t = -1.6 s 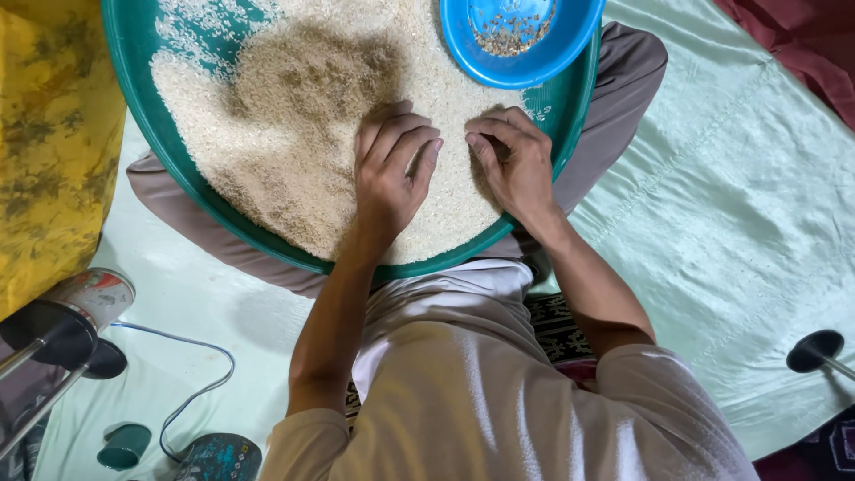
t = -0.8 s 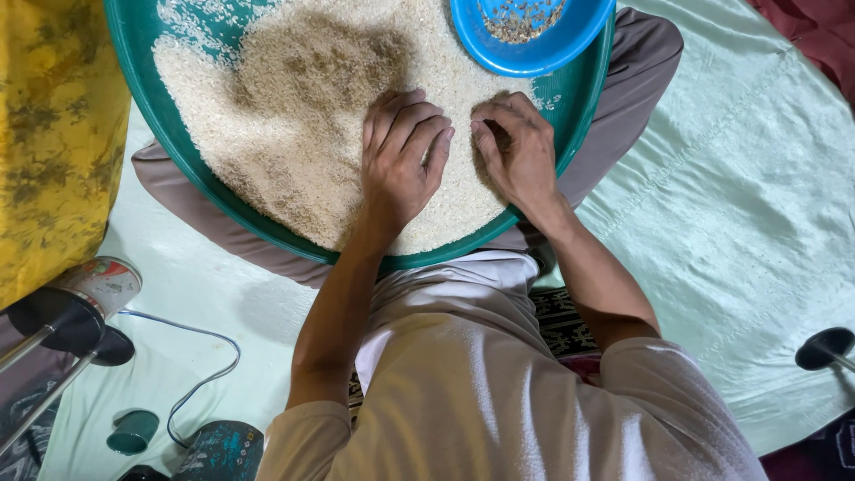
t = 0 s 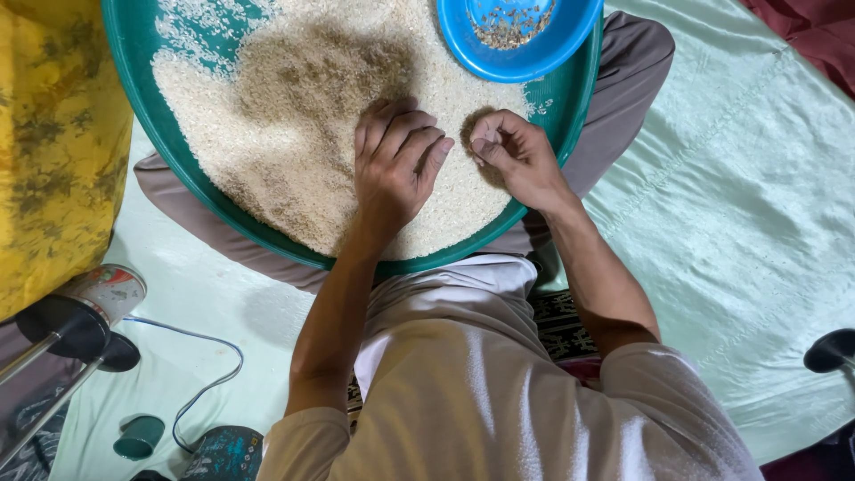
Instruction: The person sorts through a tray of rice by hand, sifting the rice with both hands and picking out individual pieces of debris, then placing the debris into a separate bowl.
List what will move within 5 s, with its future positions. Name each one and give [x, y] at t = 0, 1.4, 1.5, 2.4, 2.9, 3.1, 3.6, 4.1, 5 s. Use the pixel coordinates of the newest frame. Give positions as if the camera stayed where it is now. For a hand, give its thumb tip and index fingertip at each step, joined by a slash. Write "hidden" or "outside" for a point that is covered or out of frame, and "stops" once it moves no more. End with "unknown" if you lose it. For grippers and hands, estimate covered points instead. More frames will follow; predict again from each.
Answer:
small piece of debris: [477, 143] [480, 155] [481, 157] [477, 147] [528, 95] hidden hidden hidden hidden
small piece of debris: hidden hidden hidden hidden hidden hidden hidden [431, 180] [450, 175]
left hand: [454, 138]/[442, 137] [475, 166]/[483, 154] [477, 169]/[487, 163] [452, 155]/[457, 149] [462, 192]/[453, 192] [460, 190]/[450, 196] [457, 183]/[449, 184] [430, 183]/[434, 187] [431, 165]/[452, 161]
right hand: [475, 142]/[474, 140] [482, 157]/[480, 160] [480, 160]/[477, 164] [481, 145]/[476, 147] [529, 97]/[523, 97] [576, 54]/[563, 56] [541, 122]/[536, 124] [456, 195]/[455, 190] [475, 175]/[480, 175]

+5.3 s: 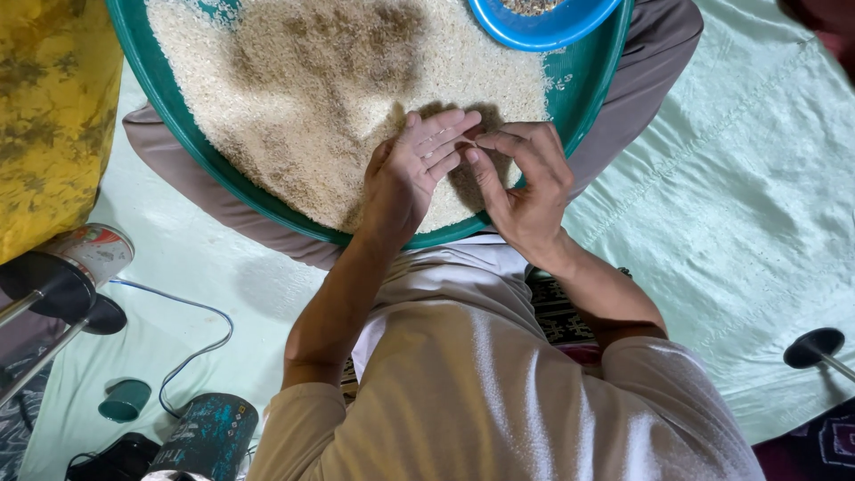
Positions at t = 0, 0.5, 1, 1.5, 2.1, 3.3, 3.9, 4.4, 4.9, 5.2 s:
small piece of debris: [457, 140] [458, 136] [453, 135] [448, 139] [442, 138] hidden outside hidden hidden hidden
left hand: [413, 113]/[461, 113] [412, 123]/[470, 109] [407, 134]/[462, 104] [406, 129]/[465, 107] [393, 126]/[460, 92] [397, 156]/[438, 92] [456, 108]/[439, 79] [455, 80]/[439, 67] [447, 69]/[437, 72] [430, 64]/[428, 70]
right hand: [472, 145]/[479, 138] [460, 139]/[464, 132] [455, 137]/[457, 135] [453, 137]/[451, 138] [447, 139]/[447, 139] [427, 134]/[445, 133] outside [522, 38]/[519, 31] [498, 70]/[496, 67] [479, 90]/[478, 84]

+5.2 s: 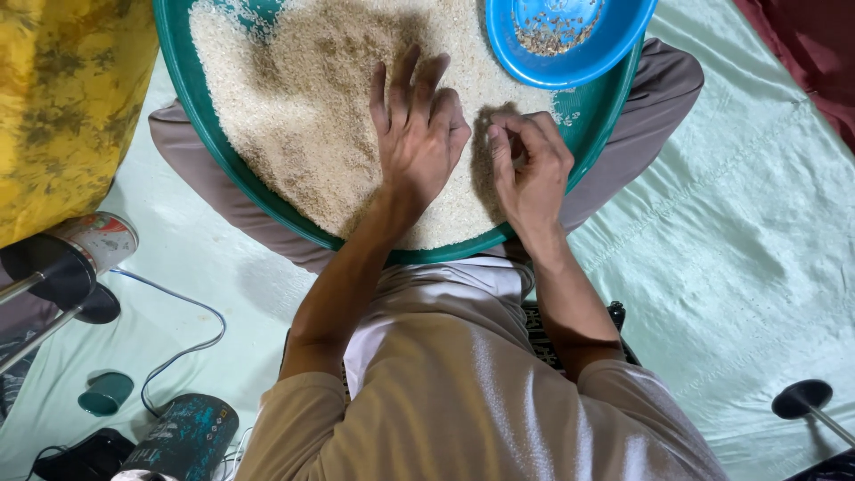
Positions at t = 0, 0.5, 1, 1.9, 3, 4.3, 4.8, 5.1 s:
left hand: [449, 98]/[447, 103] [420, 123]/[426, 119] [419, 137]/[433, 132] [419, 116]/[435, 81] [418, 134]/[429, 114] [418, 198]/[423, 164] [426, 205]/[416, 174] [425, 228]/[420, 208]
right hand: [494, 126]/[493, 120] [452, 144]/[447, 137] [431, 144]/[436, 136] [466, 120]/[461, 81] [469, 148]/[464, 124] [490, 163]/[462, 154] [486, 170]/[471, 157] [465, 208]/[460, 187]

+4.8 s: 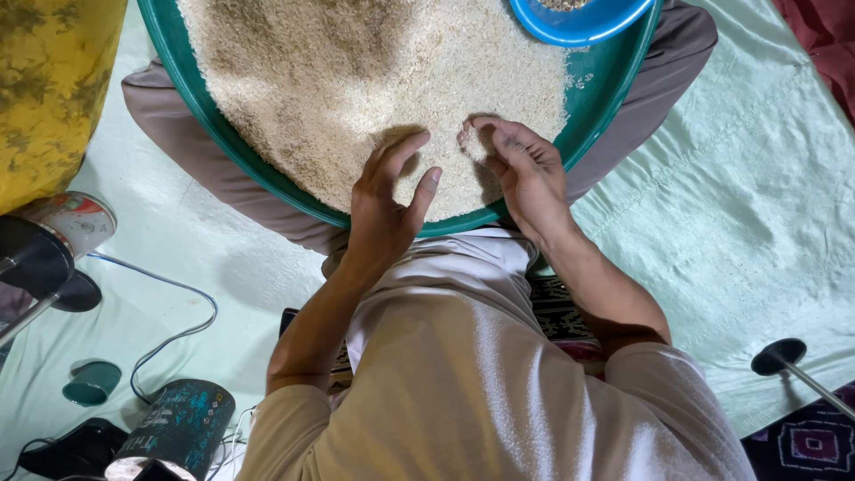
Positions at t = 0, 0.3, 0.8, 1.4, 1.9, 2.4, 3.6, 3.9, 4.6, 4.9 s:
small piece of debris: hidden hidden hidden hidden hidden hidden hidden [356, 149] [393, 150] [388, 166]
handful of rice: hidden hidden hidden [391, 146] [383, 122] [371, 138] [406, 130] hidden hidden hidden
left hand: [437, 167]/[426, 133] [432, 194]/[427, 173] [438, 216]/[422, 186] [396, 174]/[365, 140] [379, 161]/[364, 154] [383, 153]/[376, 148] [402, 150]/[399, 150] [358, 161]/[362, 161] [387, 153]/[387, 146] [396, 159]/[400, 153]
right hand: [499, 129]/[482, 116] [479, 169]/[473, 148] [456, 204]/[457, 177] [418, 122]/[402, 123] [405, 106]/[392, 101] [387, 121]/[380, 115] [434, 112]/[401, 100] [412, 139]/[396, 121] [383, 182]/[376, 174] [383, 180]/[379, 174]

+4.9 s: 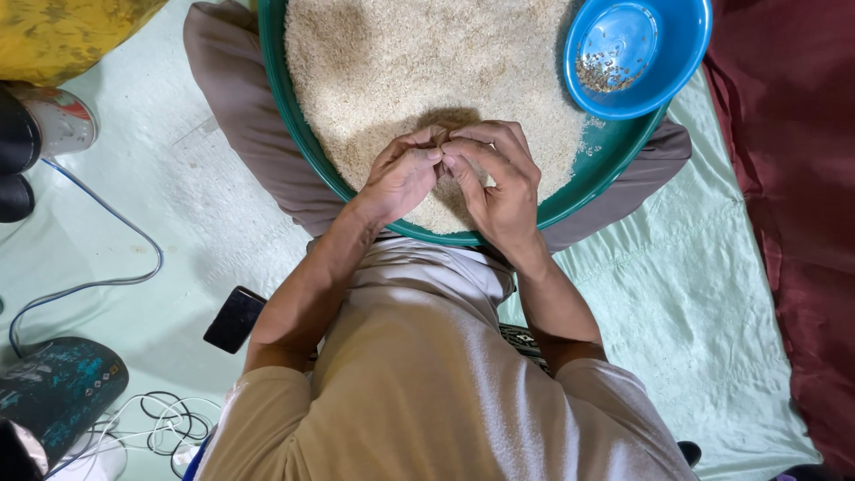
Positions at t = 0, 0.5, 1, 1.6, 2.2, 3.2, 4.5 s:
small piece of debris: [441, 151] [457, 148] [530, 140] hidden hidden hidden hidden
handful of rice: hidden hidden hidden hidden hidden [455, 115] [476, 132]
left hand: [441, 153]/[445, 150] [454, 151]/[459, 149] [489, 149]/[494, 141] [419, 131]/[388, 99] [390, 118]/[366, 70] [403, 98]/[407, 76] [496, 161]/[496, 149]
right hand: [447, 153]/[444, 148] [466, 146]/[461, 143] [534, 140]/[532, 139] [590, 98]/[594, 114] [487, 103]/[482, 86] [493, 99]/[461, 88] [555, 127]/[482, 96]

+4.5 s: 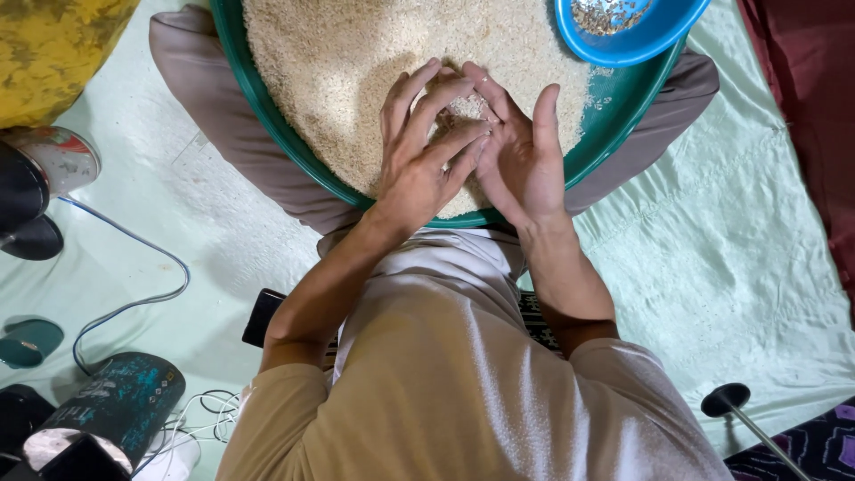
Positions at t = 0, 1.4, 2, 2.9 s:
left hand: [492, 137]/[490, 124] [421, 132]/[422, 129] [422, 133]/[424, 130] [427, 135]/[427, 127]
right hand: [552, 91]/[465, 67] [472, 125]/[462, 86] [460, 140]/[472, 125] [504, 134]/[502, 129]

